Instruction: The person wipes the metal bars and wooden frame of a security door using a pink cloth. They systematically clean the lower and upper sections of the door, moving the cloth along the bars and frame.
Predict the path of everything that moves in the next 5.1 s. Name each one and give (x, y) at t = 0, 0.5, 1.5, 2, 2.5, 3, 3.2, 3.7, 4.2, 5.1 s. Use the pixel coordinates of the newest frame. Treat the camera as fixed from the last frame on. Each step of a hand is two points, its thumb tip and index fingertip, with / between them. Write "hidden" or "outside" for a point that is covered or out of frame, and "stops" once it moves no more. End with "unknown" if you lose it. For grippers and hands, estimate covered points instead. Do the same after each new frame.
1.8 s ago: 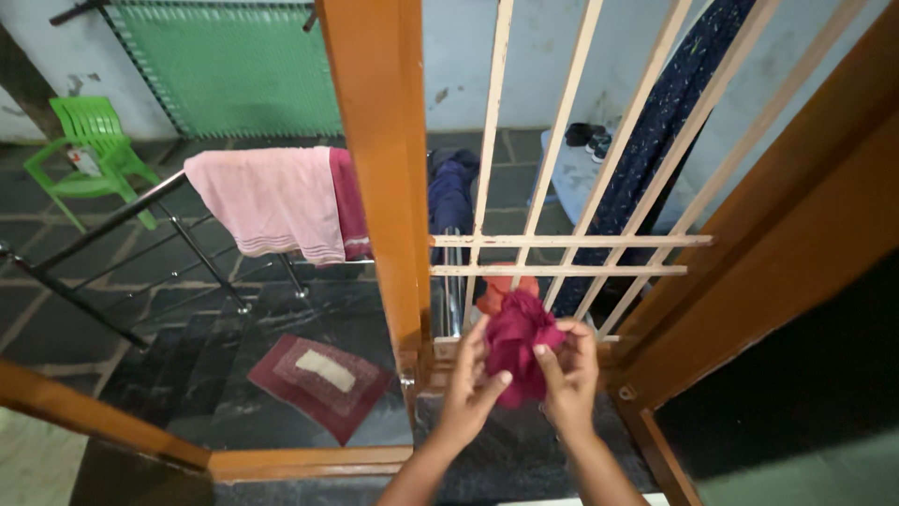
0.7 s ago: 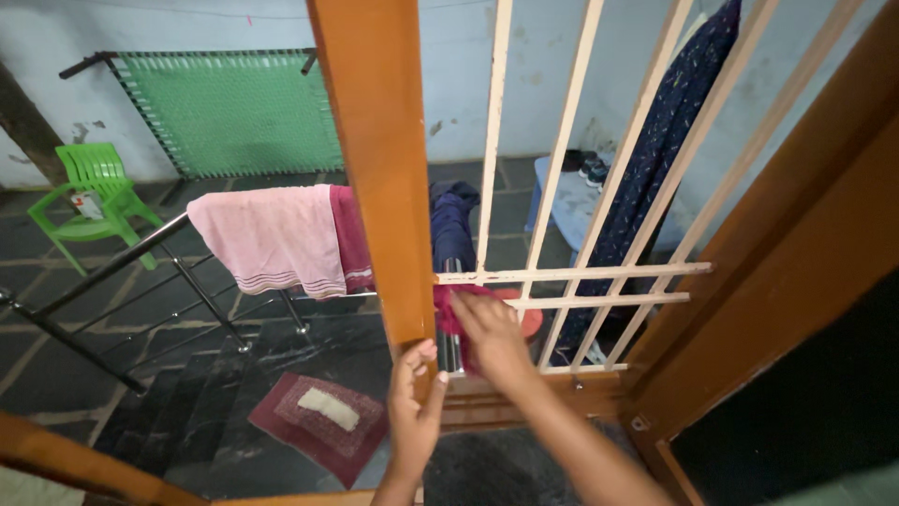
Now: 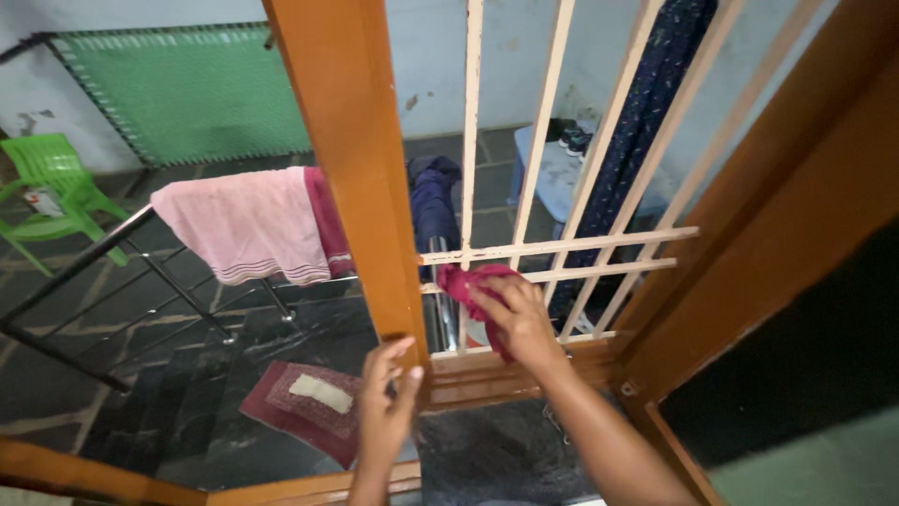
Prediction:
dark pink cleaning cloth: (478, 292) (495, 286) (615, 279) (534, 338) (502, 306) (500, 308) (497, 333) (475, 346) (452, 335) (438, 325)
left hand: (416, 369)/(408, 343) (460, 374)/(458, 348) (498, 369)/(497, 356) (478, 373)/(477, 356) (482, 365)/(477, 343) (499, 352)/(494, 326) (489, 364)/(489, 342) (465, 385)/(452, 356) (432, 437)/(431, 419) (446, 375)/(440, 345)
right hand: (496, 318)/(473, 291) (503, 314)/(496, 293) (620, 295)/(622, 281) (557, 355)/(544, 333) (510, 320)/(518, 301) (504, 315)/(513, 303) (504, 340)/(509, 332) (490, 341)/(499, 335) (459, 326)/(467, 326) (451, 332)/(457, 301)

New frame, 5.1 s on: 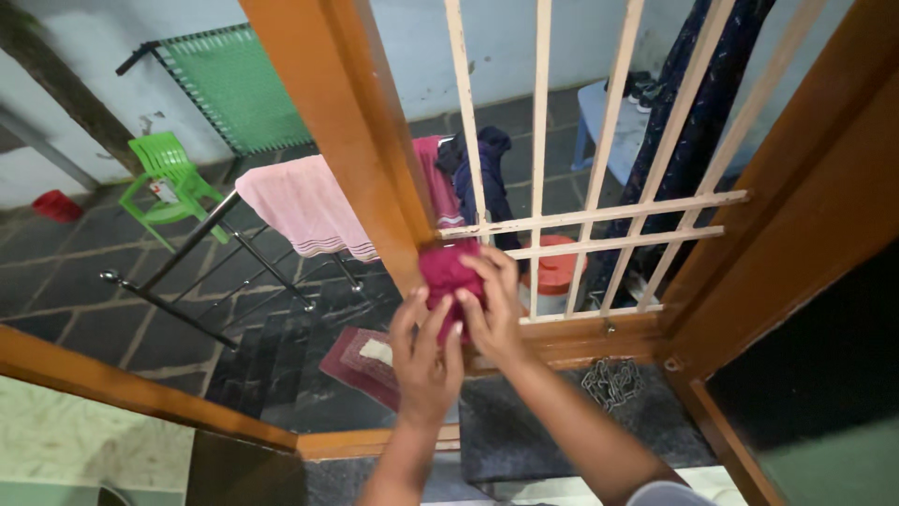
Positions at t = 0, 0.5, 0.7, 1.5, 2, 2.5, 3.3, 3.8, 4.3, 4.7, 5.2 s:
dark pink cleaning cloth: (451, 281) (457, 281) (454, 261) (527, 369) (535, 375) (509, 361) (504, 352) (512, 344) (490, 294) (495, 287) (482, 267)
left hand: (455, 327)/(446, 298) (435, 293)/(422, 263) (425, 298)/(425, 264) (483, 365)/(475, 338) (519, 362)/(512, 343) (475, 325)/(462, 312) (457, 320)/(463, 323) (504, 329)/(511, 313) (464, 296)/(463, 283) (474, 266)/(474, 261) (465, 257)/(470, 245)
right hand: (464, 288)/(469, 259) (482, 275)/(477, 238) (459, 268)/(454, 241) (523, 340)/(525, 340) (563, 318)/(555, 323) (544, 389)/(533, 361) (553, 312)/(548, 305) (522, 283)/(519, 284) (504, 265)/(505, 251) (507, 250)/(509, 243) (501, 255)/(489, 238)

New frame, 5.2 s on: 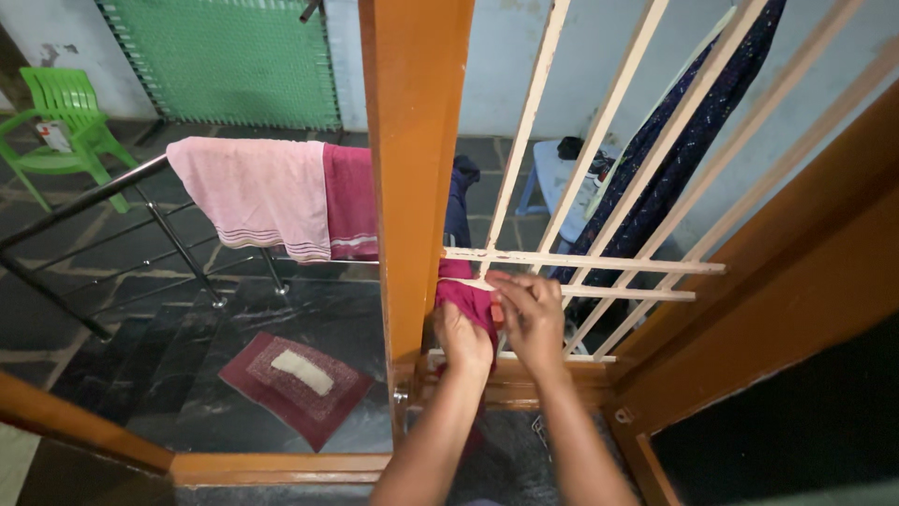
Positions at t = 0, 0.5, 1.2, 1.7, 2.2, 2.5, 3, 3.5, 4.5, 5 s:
dark pink cleaning cloth: (468, 305) (468, 303) (472, 328) (481, 343) (492, 405) (497, 399) (474, 400) (497, 400) (506, 390) (537, 391)
left hand: (452, 291)/(459, 280) (467, 299)/(459, 288) (485, 331)/(477, 314) (481, 305)/(478, 292) (499, 299)/(500, 279) (521, 307)/(523, 290) (498, 308)/(498, 285) (563, 310)/(561, 287) (536, 301)/(544, 284) (584, 319)/(578, 313)
right hand: (501, 299)/(494, 280) (520, 290)/(511, 282) (534, 300)/(526, 288) (535, 310)/(524, 297) (588, 332)/(580, 324) (590, 347)/(583, 342) (597, 374)/(591, 371) (598, 386)/(589, 380) (645, 399)/(639, 397) (649, 405)/(641, 402)

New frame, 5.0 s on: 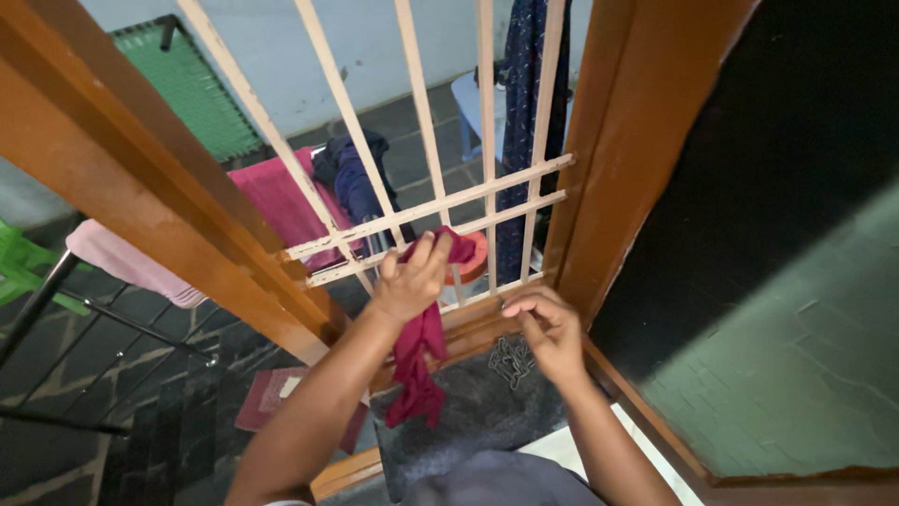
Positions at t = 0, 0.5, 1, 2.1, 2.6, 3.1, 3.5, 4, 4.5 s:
dark pink cleaning cloth: (420, 337) (447, 334) (462, 336) (495, 332) (499, 322) (484, 324) (472, 320) (471, 326) (479, 331)
left hand: (443, 257)/(437, 253) (483, 237)/(482, 230) (509, 225)/(509, 207) (554, 218)/(555, 199) (525, 253)/(538, 228) (529, 244)/(523, 238) (526, 226)/(521, 211) (527, 243)/(521, 230) (529, 261)/(524, 251)
right hand: (520, 311)/(509, 312) (526, 317)/(515, 318) (564, 319)/(554, 318) (585, 323)/(576, 323) (587, 329)/(578, 328) (544, 314)/(533, 315) (540, 307)/(531, 308) (534, 324)/(526, 324) (574, 349)/(565, 345)

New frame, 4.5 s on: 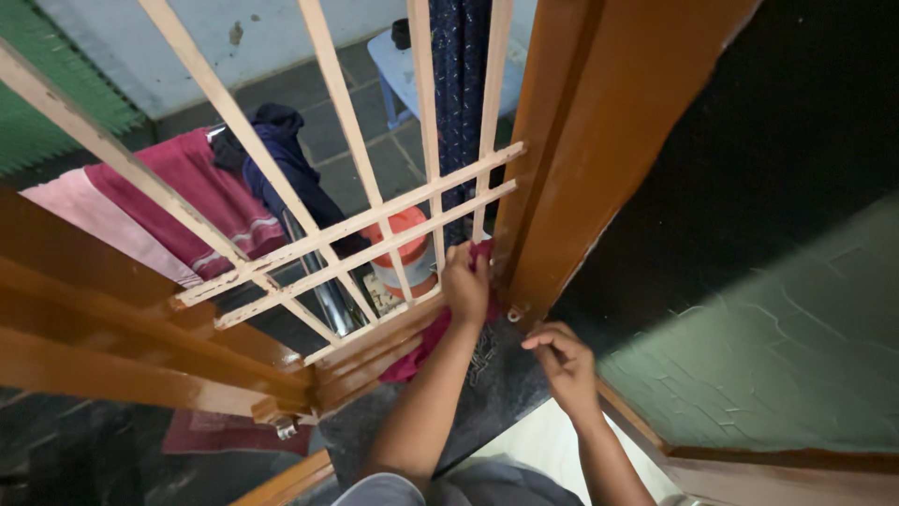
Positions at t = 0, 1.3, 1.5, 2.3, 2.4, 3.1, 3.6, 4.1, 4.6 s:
dark pink cleaning cloth: (433, 337) (425, 304) (421, 302) (429, 322) (427, 325) (419, 316) (364, 292) (390, 316) (396, 362)
left hand: (480, 254)/(474, 243) (392, 345)/(388, 323) (389, 331)/(385, 312) (408, 354)/(408, 342) (409, 356)/(409, 344) (382, 349)/(382, 339) (348, 322)/(345, 306) (389, 343)/(386, 328) (377, 377)/(376, 366)
right hand: (536, 347)/(527, 346) (460, 248)/(463, 232) (438, 229)/(451, 217) (436, 289)/(453, 274) (437, 289)/(452, 270) (434, 304)/(439, 279) (381, 260)/(379, 239) (400, 307)/(398, 292) (409, 348)/(402, 333)

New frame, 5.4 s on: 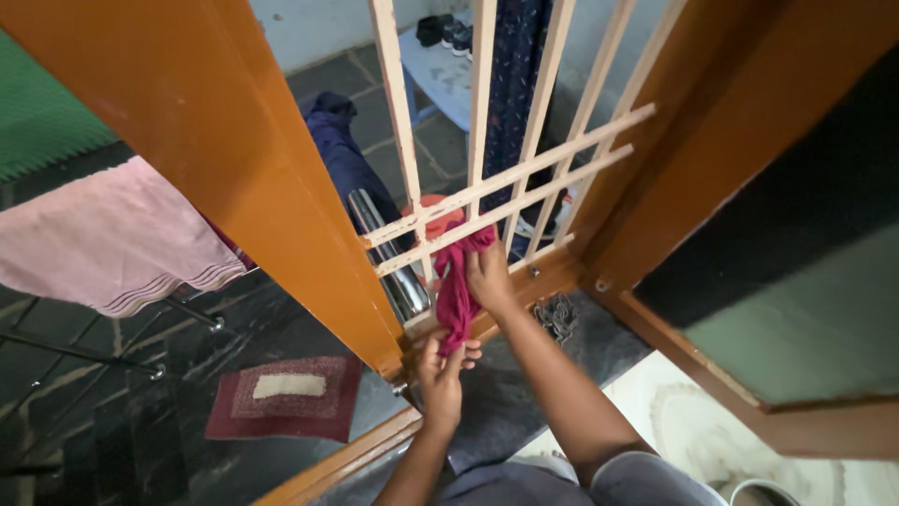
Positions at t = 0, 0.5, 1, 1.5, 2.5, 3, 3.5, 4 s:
dark pink cleaning cloth: (455, 284) (456, 315) (467, 325) (475, 322) (449, 330) (461, 330) stops
left hand: (460, 342)/(460, 332) (459, 369)/(459, 359) (464, 371)/(464, 365) (474, 364)/(473, 356) (451, 371)/(449, 360) (448, 378)/(446, 364) (448, 381)/(450, 365) (441, 381)/(440, 365)
right hand: (473, 249)/(467, 232) (468, 288)/(470, 266) (474, 302)/(472, 280) (490, 306)/(487, 283) (458, 325)/(443, 296) (483, 333)/(468, 301) (472, 352)/(451, 329) (462, 328)/(443, 297)

